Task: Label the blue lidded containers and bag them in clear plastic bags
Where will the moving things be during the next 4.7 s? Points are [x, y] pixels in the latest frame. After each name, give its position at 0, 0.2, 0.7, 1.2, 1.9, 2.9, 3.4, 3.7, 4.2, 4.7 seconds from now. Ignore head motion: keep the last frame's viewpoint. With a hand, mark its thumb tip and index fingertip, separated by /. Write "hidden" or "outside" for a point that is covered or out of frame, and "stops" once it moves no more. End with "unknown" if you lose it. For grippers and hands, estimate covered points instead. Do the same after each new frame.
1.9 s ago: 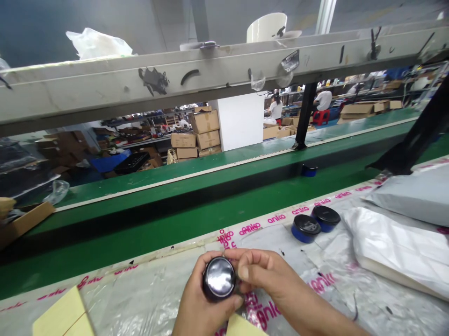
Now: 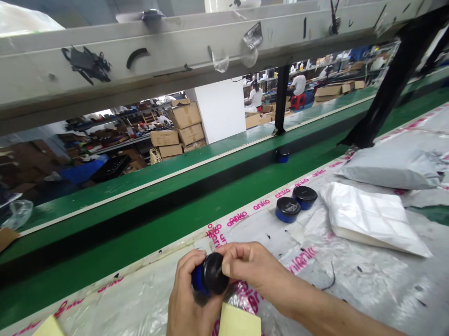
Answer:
blue container with black lid: [211, 274] [211, 274] [211, 275] [212, 277] [212, 277] [205, 271] [215, 271] [256, 207] [264, 211] [265, 209]
yellow label sheet: [239, 323] [239, 323] [239, 323] [239, 323] [239, 323] [239, 323] [240, 328] [240, 332] outside outside
right hand: [222, 271]/[229, 276] [224, 270]/[227, 275] [226, 269]/[227, 275] [228, 268]/[227, 273] [217, 279]/[220, 257] [219, 302]/[205, 255] [212, 294]/[209, 242] [257, 216]/[251, 191] [260, 232]/[252, 215] [252, 317]/[238, 313]

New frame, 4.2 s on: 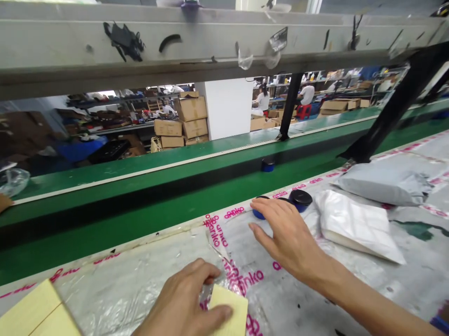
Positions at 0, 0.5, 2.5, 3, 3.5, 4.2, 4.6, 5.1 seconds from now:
blue container with black lid: [267, 164] [267, 164] [267, 164] [260, 160] [227, 198] [209, 242] [214, 239] [214, 239]
yellow label sheet: [229, 312] [222, 315] [224, 260] stops
left hand: [219, 302]/[224, 282] [216, 303]/[222, 296] [244, 197]/[241, 187] [262, 158]/[257, 156] [230, 203]/[222, 190] [210, 260]/[211, 226] [212, 258]/[215, 225] [213, 257]/[217, 225]
right hand: [257, 223]/[251, 207] [239, 297]/[228, 292] unknown

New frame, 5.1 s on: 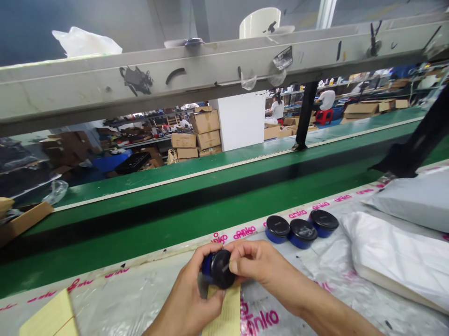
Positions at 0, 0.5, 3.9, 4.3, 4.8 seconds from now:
blue container with black lid: [219, 268] [221, 270] hidden hidden [160, 284]
small clear plastic bag: hidden hidden [410, 251] [439, 252] [363, 264]
left hand: [219, 287]/[223, 249] [219, 290]/[225, 251] [365, 307]/[371, 283] [422, 297]/[427, 292] [396, 295]/[342, 270]
right hand: [231, 267]/[237, 271] [232, 267]/[237, 272] [422, 251]/[416, 258] outside/[445, 254] [363, 261]/[353, 265]

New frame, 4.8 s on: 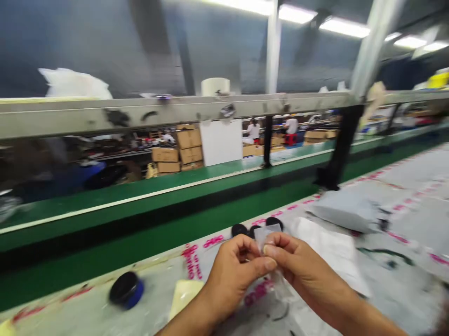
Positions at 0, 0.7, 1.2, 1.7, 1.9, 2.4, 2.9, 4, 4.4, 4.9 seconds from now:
small clear plastic bag: [269, 250] [131, 256] [120, 276] [122, 289] [119, 302] [118, 301] [116, 286] [116, 290] [112, 299] [117, 300]
left hand: [278, 265]/[262, 258] [101, 276]/[113, 266] [94, 304]/[101, 303] [86, 327]/[98, 325] [81, 335]/[98, 335] [84, 328]/[102, 322] [102, 299]/[115, 291] [101, 309]/[98, 310] [94, 322]/[96, 322] [94, 327]/outside
right hand: [265, 246]/[268, 253] [143, 256]/[141, 258] [138, 278]/[133, 282] [144, 295]/[139, 301] [145, 300]/[139, 306] [147, 294]/[136, 300] [134, 281]/[134, 285] [142, 285]/[135, 284] [138, 297]/[127, 302] [145, 298]/[132, 305]

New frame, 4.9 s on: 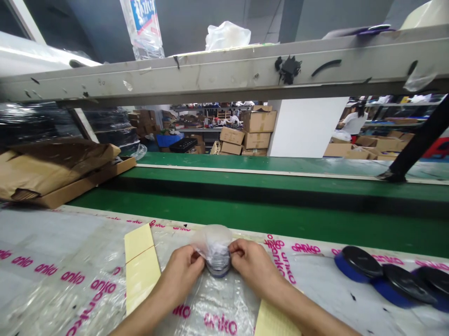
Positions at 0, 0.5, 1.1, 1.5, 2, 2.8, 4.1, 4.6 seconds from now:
left hand: [203, 257]/[205, 266] [209, 271]/[210, 243] [213, 279]/[216, 250] [207, 262]/[210, 246] [210, 276]/[211, 254] [214, 273]/[217, 254] [211, 266]/[211, 253] [215, 276]/[213, 254]
right hand: [238, 258]/[227, 257] [237, 263]/[225, 252] [223, 278]/[220, 251] [220, 269]/[222, 247] [218, 274]/[222, 249] [218, 274]/[218, 255] [220, 271]/[223, 255] [224, 274]/[225, 252]

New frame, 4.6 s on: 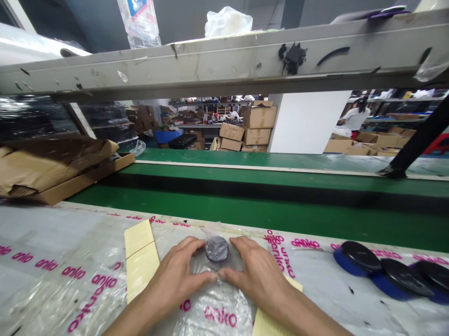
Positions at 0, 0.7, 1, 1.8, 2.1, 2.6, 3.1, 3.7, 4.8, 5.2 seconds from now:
blue container with black lid: [217, 251] [217, 248] [217, 247] [219, 247] [223, 246] [225, 246] [229, 250] [229, 259] [231, 260] [233, 263]
small clear plastic bag: [216, 246] [216, 246] [217, 247] [219, 257] [223, 258] [224, 259] [229, 263] [228, 273] [232, 270] [233, 272]
left hand: [215, 271]/[214, 249] [211, 266]/[212, 249] [212, 263]/[212, 255] [210, 238]/[202, 259] [218, 240]/[218, 238] [211, 257]/[215, 250] [214, 249]/[217, 255] [214, 254]/[217, 260] [228, 251]/[220, 255] [230, 254]/[225, 250]
right hand: [225, 269]/[226, 248] [227, 266]/[226, 247] [232, 259]/[227, 252] [234, 243]/[240, 260] [240, 240]/[241, 253] [243, 254]/[230, 236] [244, 242]/[236, 244] [246, 250]/[238, 248] [247, 241]/[237, 237] [243, 251]/[238, 252]

